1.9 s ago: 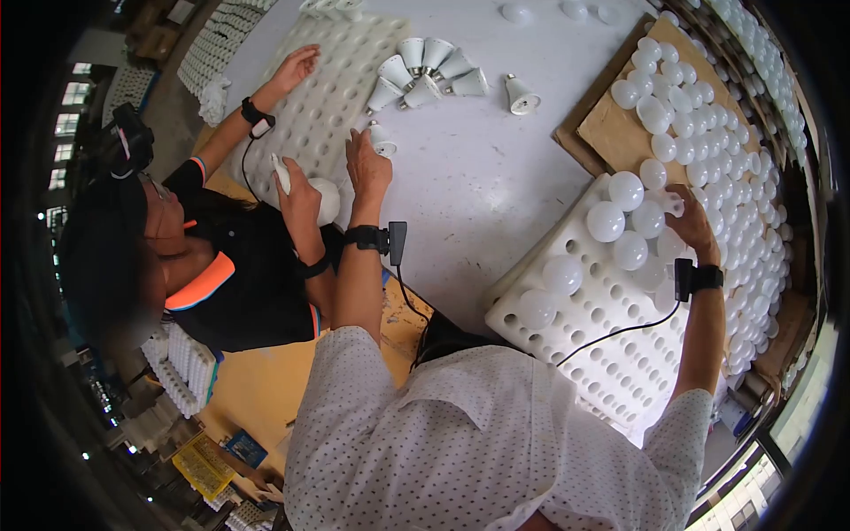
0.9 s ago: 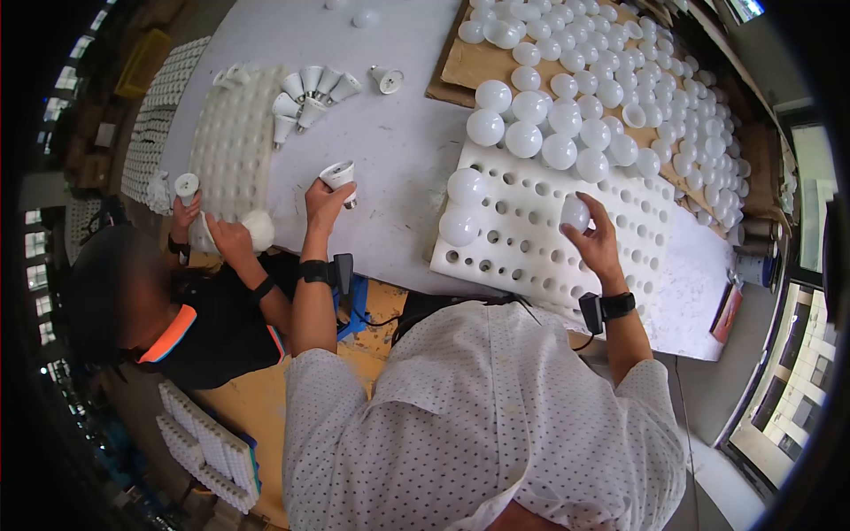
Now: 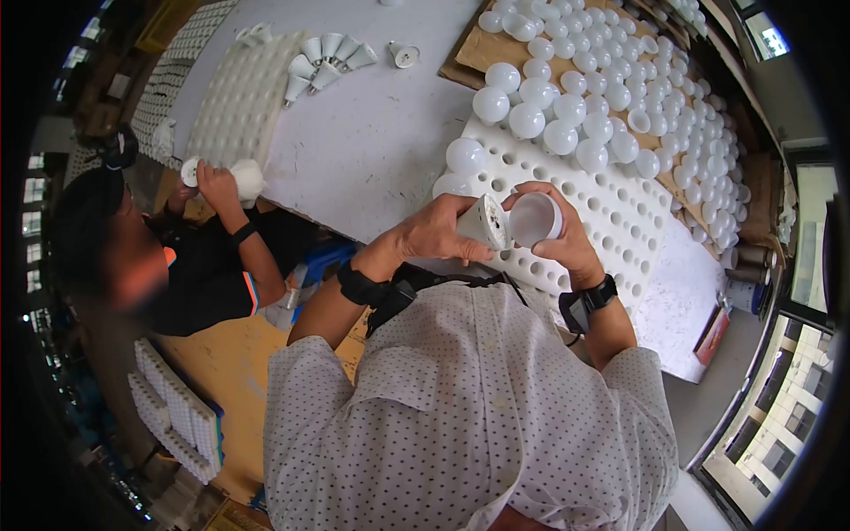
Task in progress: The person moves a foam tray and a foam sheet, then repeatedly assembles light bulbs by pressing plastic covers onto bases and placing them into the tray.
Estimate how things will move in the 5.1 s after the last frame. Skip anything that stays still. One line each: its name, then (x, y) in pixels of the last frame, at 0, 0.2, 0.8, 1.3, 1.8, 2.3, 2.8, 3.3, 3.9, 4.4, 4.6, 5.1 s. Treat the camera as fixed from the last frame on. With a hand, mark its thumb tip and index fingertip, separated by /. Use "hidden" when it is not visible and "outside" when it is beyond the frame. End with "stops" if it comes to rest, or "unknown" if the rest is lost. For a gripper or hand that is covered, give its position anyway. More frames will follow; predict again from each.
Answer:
white bulb base: (483, 222) (476, 233) (467, 250) (452, 219) hidden hidden hidden hidden hidden hidden hidden hidden
frosted dome bulb cover: (534, 219) (521, 229) (503, 255) (501, 216) (438, 233) (429, 215) stops
white bulb base: (191, 173) (191, 173) (191, 173) (191, 173) (191, 173) (191, 173) (191, 173) (321, 75) (333, 88) (415, 122) (529, 183) (525, 259)
frosted dome bulb cover: hidden hidden hidden hidden hidden hidden hidden hidden (635, 99) (606, 168) (583, 203) (555, 237)
left hand: (495, 254)/(502, 222) (485, 265)/(491, 232) (480, 279)/(484, 239) (427, 210)/(415, 180) (437, 237)/(427, 195) (429, 219)/(429, 190) (343, 133)/(340, 111) (313, 121)/(313, 95) (343, 128)/(327, 116) (404, 182)/(418, 147) (501, 230)/(514, 195) (509, 281)/(518, 230)
right hand: (532, 251)/(520, 188) (512, 265)/(508, 195) (478, 272)/(474, 217) (488, 234)/(484, 197) (452, 247)/(421, 231) (573, 114)/(571, 83) (518, 42)/(493, 14) (569, 64)/(563, 39) (628, 108)/(637, 87) (634, 168)/(603, 147) (615, 206)/(578, 167) (570, 261)/(543, 203)

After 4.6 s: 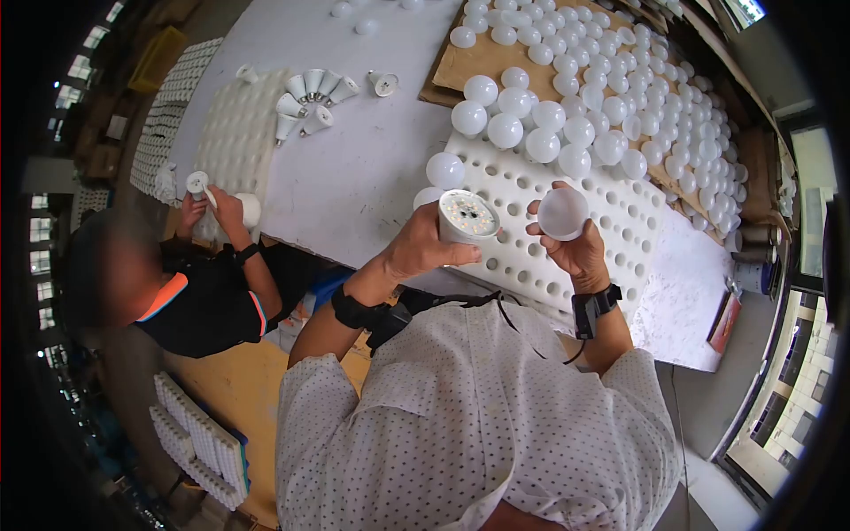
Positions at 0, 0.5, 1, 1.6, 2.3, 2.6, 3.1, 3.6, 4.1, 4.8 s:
white bulb base: (466, 219) (477, 281) (460, 280) (453, 287) (457, 299) (455, 294) hidden hidden hidden hidden
frosted dome bulb cover: (562, 214) (532, 253) (510, 258) (490, 271) (492, 289) (491, 289) (476, 187) (485, 187) stops
left hand: (477, 253)/(488, 216) (490, 300)/(498, 249) (474, 302)/(477, 258) (475, 304)/(470, 267) (485, 295)/(482, 278) (487, 296)/(472, 285) (400, 202)/(402, 198) (368, 185)/(367, 180) (363, 195)/(364, 189) (321, 132)/(313, 110)
right hand: (592, 214)/(553, 178) (545, 276)/(518, 221) (509, 289)/(494, 230) (473, 298)/(471, 240) (473, 303)/(469, 267) (474, 301)/(472, 272) (476, 205)/(468, 171) (467, 21)/outside (475, 41)/(476, 25) (510, 63)/(501, 44)

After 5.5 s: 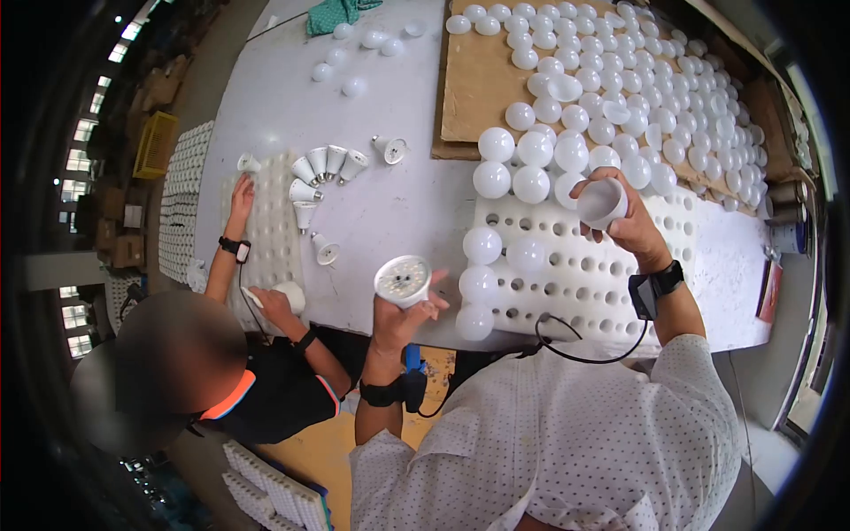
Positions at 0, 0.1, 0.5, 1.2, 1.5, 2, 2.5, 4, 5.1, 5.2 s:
white bulb base: (402, 283) (471, 305) (547, 358) (532, 370) (524, 362) (522, 361) hidden hidden hidden hidden
frosted dome bulb cover: (602, 203) (588, 247) (595, 311) (561, 341) (549, 343) (541, 344) (547, 350) (518, 288) stops
left hand: (426, 302)/(426, 269) (492, 327)/(490, 292) (559, 381)/(559, 339) (536, 387)/(533, 350) (543, 376)/(525, 349) (547, 361)/(539, 347) (547, 362)/(541, 353) (395, 388)/(391, 385) (375, 277)/(372, 268) (354, 256)/(346, 245)
right hand: (609, 228)/(586, 170) (604, 281)/(577, 213) (621, 361)/(588, 295) (561, 394)/(544, 341) (547, 389)/(535, 332) (532, 374)/(528, 337) (540, 376)/(538, 355) outside unknown

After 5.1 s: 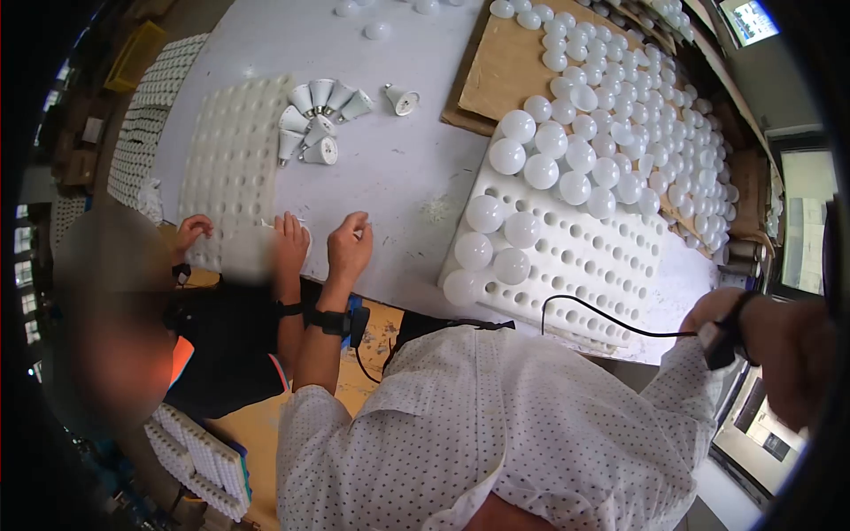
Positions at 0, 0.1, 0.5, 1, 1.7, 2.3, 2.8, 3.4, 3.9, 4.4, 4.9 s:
white bulb base: (320, 151) (320, 151) (320, 151) (331, 151) (497, 297) (551, 332) (538, 339) (542, 328) hidden hidden hidden
frosted dome bulb cover: hidden hidden hidden (657, 193) (587, 289) (583, 314) (555, 329) (562, 319) (497, 303) stops
white bulb base: (319, 130) (319, 130) (319, 130) (319, 130) (319, 130) (319, 130) (319, 130) (319, 130) (319, 130) (340, 186) (353, 244)
left hand: (365, 225)/(362, 215) (343, 199)/(338, 186) (322, 185)/(311, 158) (331, 162)/(324, 146) (490, 310)/(506, 276) (557, 356)/(551, 329) (544, 358)/(533, 336) (542, 350)/(530, 325) (314, 217)/(309, 197) (325, 188)/(329, 175) (372, 253)/(357, 234)

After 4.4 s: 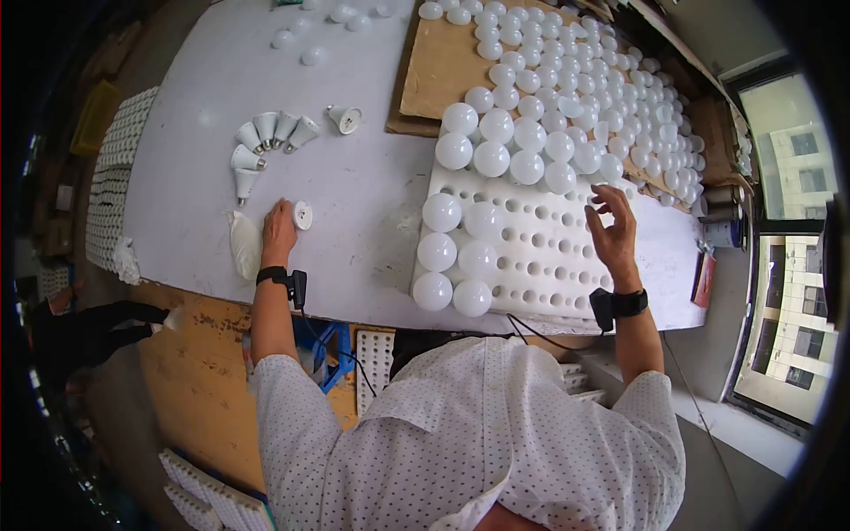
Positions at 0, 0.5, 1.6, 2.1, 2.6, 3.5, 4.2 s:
white bulb base: (300, 215) (318, 276) (510, 264) (496, 278) (494, 288) (575, 194) hidden
frosted dome bulb cover: (479, 100) (486, 91) (616, 274) (585, 300) (554, 309) (627, 209) hidden
left hand: (284, 219)/(287, 205) (340, 275)/(322, 259) (570, 316)/(563, 281) (550, 331)/(535, 302) (545, 333)/(521, 308) (501, 270)/(490, 248) (325, 168)/(310, 156)
right hand: (586, 210)/(591, 187) (502, 105)/(484, 84) (611, 294)/(588, 233) (570, 331)/(562, 268) (539, 338)/(534, 285) (600, 215)/(615, 189) (603, 144)/(599, 123)

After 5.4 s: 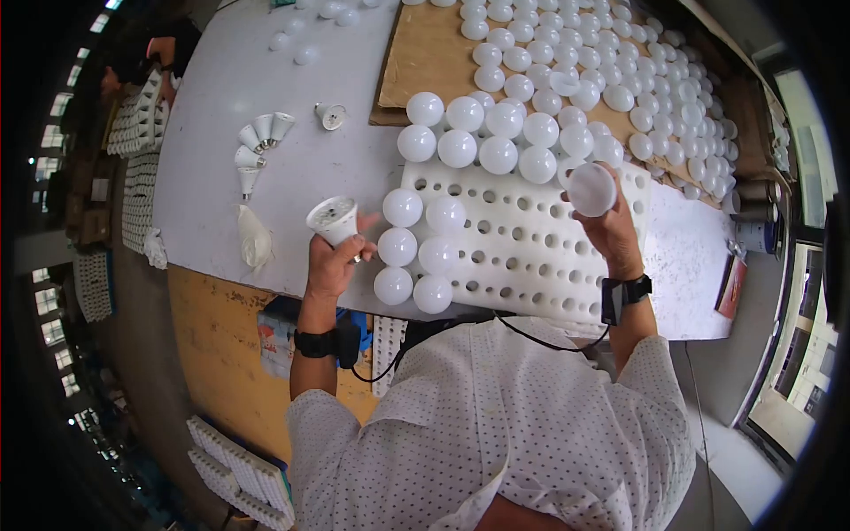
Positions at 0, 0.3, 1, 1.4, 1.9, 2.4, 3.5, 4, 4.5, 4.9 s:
white bulb base: (336, 223) (466, 297) (460, 336) (451, 333) (466, 347) (454, 324) hidden hidden hidden hidden
frosted dome bulb cover: (591, 190) (532, 257) (498, 307) (484, 309) (498, 328) (489, 304) (484, 223) stops
white bulb base: (247, 179) (247, 179) (247, 179) (247, 179) (247, 179) (247, 179) (246, 177) (259, 184) (293, 215) (386, 240)
frosted dome bulb cover: hidden hidden hidden hidden hidden hidden hidden (456, 67) (485, 65) (541, 168)
left hand: (355, 236)/(359, 212) (478, 324)/(482, 291) (471, 356)/(468, 325) (467, 357)/(458, 322) (481, 366)/(475, 338) (475, 340)/(468, 313) (268, 192)/(247, 184) (261, 187)/(249, 186) (292, 212)/(289, 197) (382, 271)/(394, 240)
right hand: (607, 210)/(593, 164) (535, 304)/(519, 230) (487, 361)/(474, 296) (467, 357)/(455, 298) (481, 357)/(473, 334) (467, 349)/(468, 287) (501, 233)/(500, 185) (511, 86)/(500, 65) (503, 81)/(483, 55) (536, 197)/(545, 136)

